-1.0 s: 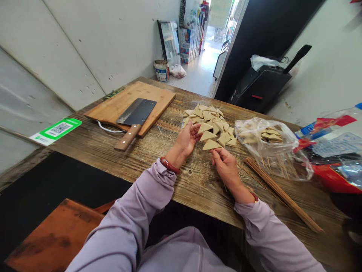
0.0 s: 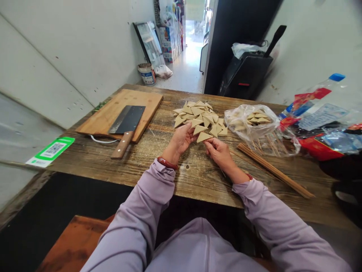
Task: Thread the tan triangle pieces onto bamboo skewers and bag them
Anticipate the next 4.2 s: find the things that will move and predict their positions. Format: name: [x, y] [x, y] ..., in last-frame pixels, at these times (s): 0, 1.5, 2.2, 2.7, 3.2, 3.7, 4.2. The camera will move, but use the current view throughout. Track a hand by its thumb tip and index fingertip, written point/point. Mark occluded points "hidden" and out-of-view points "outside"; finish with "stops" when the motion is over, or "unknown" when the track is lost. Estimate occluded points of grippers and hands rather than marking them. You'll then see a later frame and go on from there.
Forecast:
bamboo skewer loaded with tan triangles: [201, 133] [295, 140] [256, 115] [259, 116] hidden hidden hidden
thin bamboo skewer: hidden hidden hidden hidden hidden [224, 145] [237, 153]
left hand: [193, 123]/[197, 123] [263, 139]/[267, 130] [260, 129]/[262, 125] [251, 130]/[249, 125] [216, 127]/[214, 130] [210, 129]/[210, 133] [210, 131]/[211, 133]
right hand: [204, 142]/[203, 145] [301, 167]/[291, 164] [259, 123]/[255, 128] [266, 124]/[260, 124] [250, 160]/[245, 158] [230, 147]/[230, 149] [232, 137]/[228, 136]

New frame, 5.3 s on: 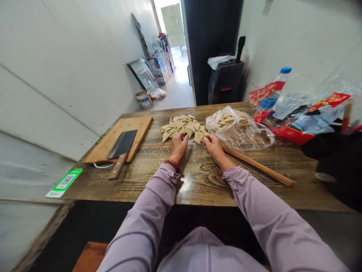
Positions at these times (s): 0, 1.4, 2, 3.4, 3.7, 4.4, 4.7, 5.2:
pile of tan triangle pieces: [184, 128] [185, 136] [183, 141] stops
thin bamboo skewer: hidden hidden [217, 123] [215, 166] [213, 163] [211, 160] [210, 164] [210, 165]
tan triangle piece: hidden hidden hidden [186, 156] [195, 157] [193, 146] [192, 149] [193, 146]
left hand: [187, 135]/[187, 135] [178, 126]/[180, 124] [160, 134]/[161, 133] [189, 156]/[188, 154] [198, 158]/[195, 156] [193, 148]/[189, 147] [195, 150]/[193, 148] [194, 147]/[193, 152]
right hand: [203, 138]/[203, 139] [186, 123]/[183, 124] [209, 121]/[204, 127] [203, 142]/[201, 146] [201, 139]/[200, 141] [197, 143]/[196, 145] [194, 149]/[196, 148] [193, 146]/[197, 148]

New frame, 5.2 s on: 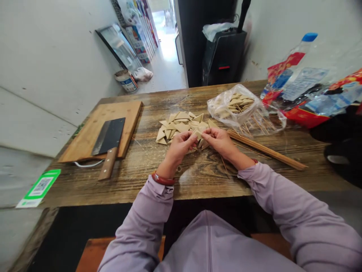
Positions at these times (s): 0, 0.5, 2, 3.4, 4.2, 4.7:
thin bamboo skewer: [219, 155] [216, 156] [213, 161] stops
tan triangle piece: [197, 134] [188, 131] [186, 131] [189, 132] stops
left hand: [200, 136]/[197, 141] [188, 129]/[185, 133] [187, 129]/[184, 129] [192, 130]/[189, 129] [191, 129]/[188, 137] [191, 129]/[188, 136]
right hand: [198, 134]/[201, 137] [202, 136]/[196, 127] [198, 148]/[189, 140] stops

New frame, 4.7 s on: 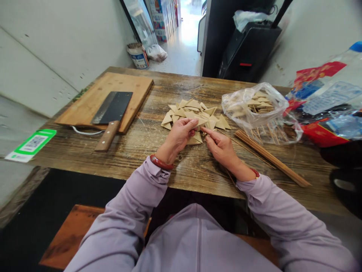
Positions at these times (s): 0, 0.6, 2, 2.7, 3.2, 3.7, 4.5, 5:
tan triangle piece: [200, 122] [199, 124] [201, 124] [199, 124] [197, 122] [202, 125] [210, 125] [210, 125]
left hand: [203, 119]/[197, 125] [203, 120]/[198, 127] [203, 119]/[202, 130] [202, 118]/[199, 129] [198, 115]/[196, 124] [204, 121]/[201, 132] [187, 109]/[187, 113] [189, 121]/[187, 115]
right hand: [206, 138]/[198, 129] [206, 137]/[202, 136] [206, 137]/[203, 139] [205, 137]/[201, 138] [205, 140]/[202, 143] [206, 137]/[203, 141] [211, 131]/[208, 134] [211, 132]/[207, 134]

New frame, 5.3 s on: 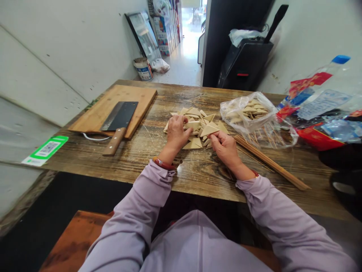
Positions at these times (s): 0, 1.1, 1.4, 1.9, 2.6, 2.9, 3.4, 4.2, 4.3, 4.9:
tan triangle piece: [209, 130] [210, 130] [210, 130] [209, 130] [209, 130] [209, 130] [209, 130] [202, 139] stops
tan triangle piece: hidden hidden hidden hidden hidden hidden [194, 131] [188, 119] stops
left hand: [189, 129]/[187, 125] [192, 126]/[190, 128] [190, 128]/[192, 128] [190, 132]/[191, 127] [190, 134]/[192, 130] [194, 132]/[192, 130] [193, 134]/[193, 132] [188, 119]/[185, 119] stops
right hand: [210, 136]/[207, 139] [211, 136]/[208, 139] [211, 136]/[208, 139] [211, 136]/[208, 139] [210, 137]/[207, 140] [210, 137]/[207, 140] [210, 137]/[207, 140] [205, 144]/[203, 148] stops

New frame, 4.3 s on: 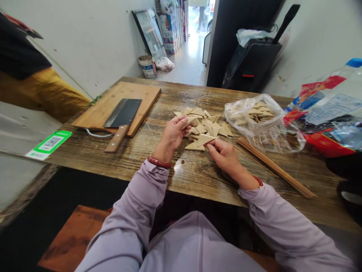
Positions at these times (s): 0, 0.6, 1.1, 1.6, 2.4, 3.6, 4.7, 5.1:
tan triangle piece: [191, 120] [191, 121] [193, 120] [193, 121] [192, 123] [194, 122] [198, 124] [201, 126]
left hand: [191, 118]/[189, 119] [191, 119]/[189, 119] [192, 119]/[189, 120] [194, 119]/[189, 119] [196, 121]/[193, 121] [197, 119]/[195, 123] [200, 122]/[198, 127] [202, 124]/[200, 128]

